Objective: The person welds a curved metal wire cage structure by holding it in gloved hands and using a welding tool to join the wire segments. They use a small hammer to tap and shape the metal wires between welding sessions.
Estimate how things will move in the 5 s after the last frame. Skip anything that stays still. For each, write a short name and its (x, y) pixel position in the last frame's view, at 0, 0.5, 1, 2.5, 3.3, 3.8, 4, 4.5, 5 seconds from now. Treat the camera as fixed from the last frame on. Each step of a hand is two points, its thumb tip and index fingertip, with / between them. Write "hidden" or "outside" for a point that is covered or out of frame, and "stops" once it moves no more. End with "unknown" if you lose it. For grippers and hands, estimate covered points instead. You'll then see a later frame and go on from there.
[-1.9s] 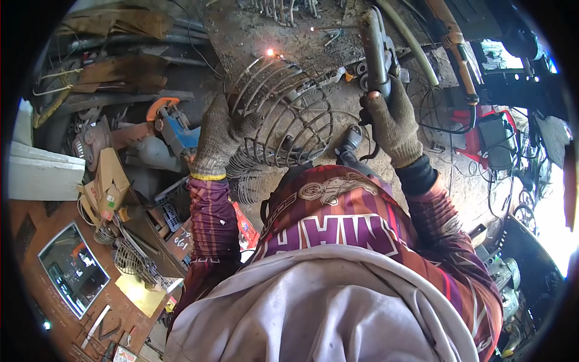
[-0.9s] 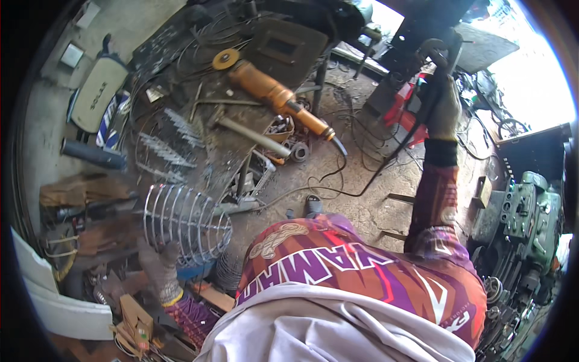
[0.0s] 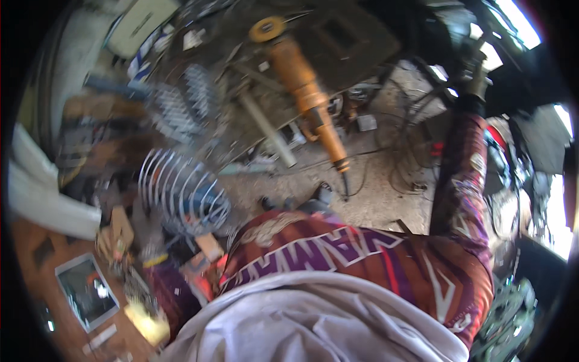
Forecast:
curved metal wire cage: (184, 192) (180, 180) (185, 184) (200, 190) (194, 197) (204, 191) (209, 187) (184, 194) (182, 194)
small pointed chipping hammer: (244, 71) (244, 71) (244, 71) (237, 170) (228, 189) (243, 172) (273, 169) (303, 177) (299, 171)
left hand: (155, 205)/(147, 191) (162, 195)/(149, 186) (169, 195)/(160, 185) (182, 199)/(178, 192) (179, 203)/(178, 196) (188, 202)/(185, 197) (194, 198)/(187, 190) (167, 204)/(156, 191) (152, 204)/(154, 192)
right hand: (470, 59)/(471, 57) (494, 115)/(500, 118) (259, 104)/(261, 85) (233, 199)/(236, 195) (216, 213)/(220, 200) (232, 200)/(235, 191) (255, 196)/(252, 189) (285, 196)/(281, 190) (282, 194)/(278, 188)

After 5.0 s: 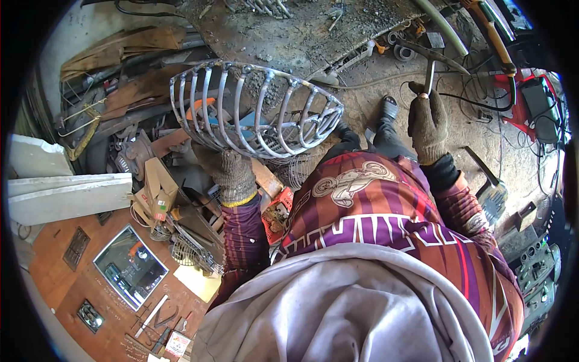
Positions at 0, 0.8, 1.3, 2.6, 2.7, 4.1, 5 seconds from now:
curved metal wire cage: (255, 109) (272, 98) (286, 96) (296, 102) (296, 102) (288, 99) (300, 100)
small pointed chipping hammer: (431, 70) (408, 80) (339, 83) (346, 81) (347, 82) (390, 7) (353, 66)
left hand: (209, 132)/(206, 117) (241, 122)/(227, 112) (253, 117)/(242, 115) (270, 115)/(257, 112) (270, 116)/(257, 112) (245, 128)/(237, 114) (282, 114)/(261, 111)
right hand: (422, 94)/(410, 88) (402, 105)/(394, 94) (354, 106)/(351, 85) (363, 102)/(363, 84) (363, 102)/(363, 85) (393, 45)/(390, 47) (367, 96)/(364, 79)

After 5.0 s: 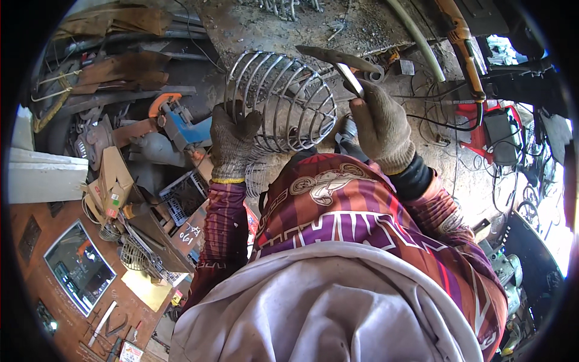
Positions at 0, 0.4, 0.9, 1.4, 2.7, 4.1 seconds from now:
small pointed chipping hammer: (346, 74) (340, 77) (334, 66) (385, 49) (323, 75) (344, 65)
left hand: (262, 112)/(239, 106) (259, 110)/(240, 106) (263, 114)/(240, 105) (265, 120)/(240, 106) (267, 119)/(244, 112) (277, 126)/(249, 112)
right hand: (354, 102)/(353, 88) (344, 96)/(347, 80) (343, 99)/(348, 86) (373, 83)/(366, 73) (342, 98)/(345, 79) (347, 105)/(349, 103)

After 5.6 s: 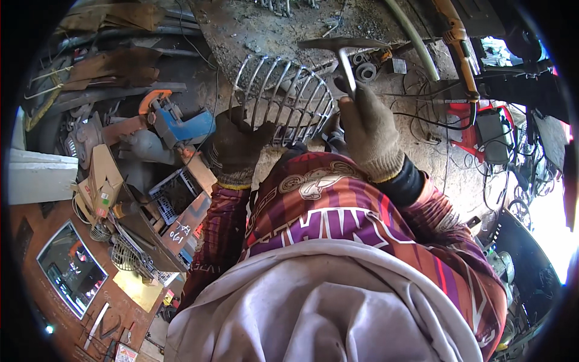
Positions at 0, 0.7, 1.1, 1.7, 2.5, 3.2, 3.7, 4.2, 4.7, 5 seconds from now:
curved metal wire cage: (282, 100) (283, 101) (282, 102) (284, 102) (284, 100) (277, 101) (262, 100) (265, 103) (240, 94) (233, 91)
small pointed chipping hammer: (345, 62) (336, 64) (336, 55) (312, 63) (307, 44) (369, 11) outside outside stops
left hand: (266, 126)/(241, 115) (268, 126)/(241, 117) (268, 124)/(243, 118) (268, 122)/(243, 114) (270, 121)/(242, 112) (263, 129)/(238, 117) (179, 137)/(194, 125) (187, 139)/(192, 109) (218, 111)/(197, 90) (193, 105)/(182, 91)
right hand: (340, 104)/(343, 96) (338, 104)/(339, 94) (330, 98)/(332, 85) (328, 97)/(332, 84) (317, 86)/(319, 73) (366, 47)/(361, 48) outside (415, 8)/outside (517, 89)/(526, 94) (526, 95)/(520, 94)

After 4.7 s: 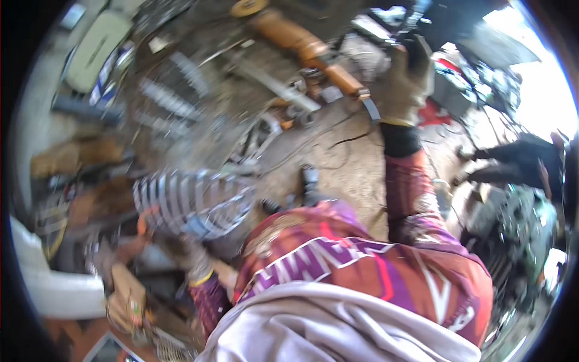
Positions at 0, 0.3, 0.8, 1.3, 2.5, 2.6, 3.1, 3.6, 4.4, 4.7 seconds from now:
curved metal wire cage: (194, 204) (194, 199) (201, 191) (207, 183) (210, 188) (211, 187) (218, 187) stops
welding electrode holder: (412, 20) (412, 20) outside (430, 25) (250, 175) (256, 167) (254, 152) (244, 158) (240, 159) (239, 160)
left hand: (184, 222)/(163, 212) (169, 221)/(158, 212) (182, 211)/(172, 210) (186, 203)/(181, 206) (191, 202)/(189, 194) (192, 200)/(188, 196) (197, 206)/(189, 205) (192, 204)/(187, 203) stops
right hand: (398, 47)/(414, 40) (430, 37)/(428, 41) (410, 16)/(404, 13) (442, 14)/(434, 9) (302, 165)/(301, 146) (296, 172)/(295, 151) (280, 187)/(285, 160) (268, 195)/(271, 156) (265, 194)/(266, 159) (280, 183)/(268, 159)

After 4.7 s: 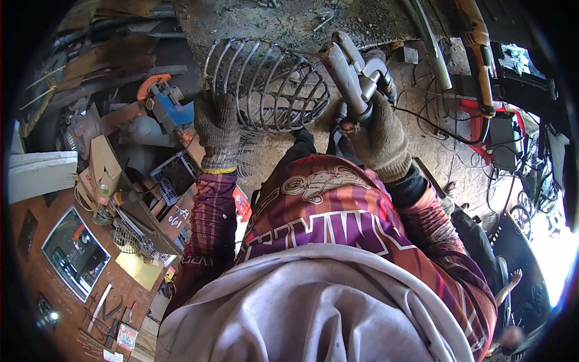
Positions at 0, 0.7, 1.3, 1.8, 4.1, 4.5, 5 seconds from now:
left hand: (223, 95)/(210, 85) (224, 92)/(214, 88) (224, 100)/(219, 96) (226, 97)/(213, 88) (231, 99)/(221, 92) (226, 93)/(216, 85) (229, 92)/(215, 86)
right hand: (360, 125)/(361, 91) (354, 126)/(359, 89) (344, 121)/(343, 79) (342, 122)/(349, 76) (343, 124)/(362, 88) (335, 128)/(362, 85) (338, 126)/(363, 86)

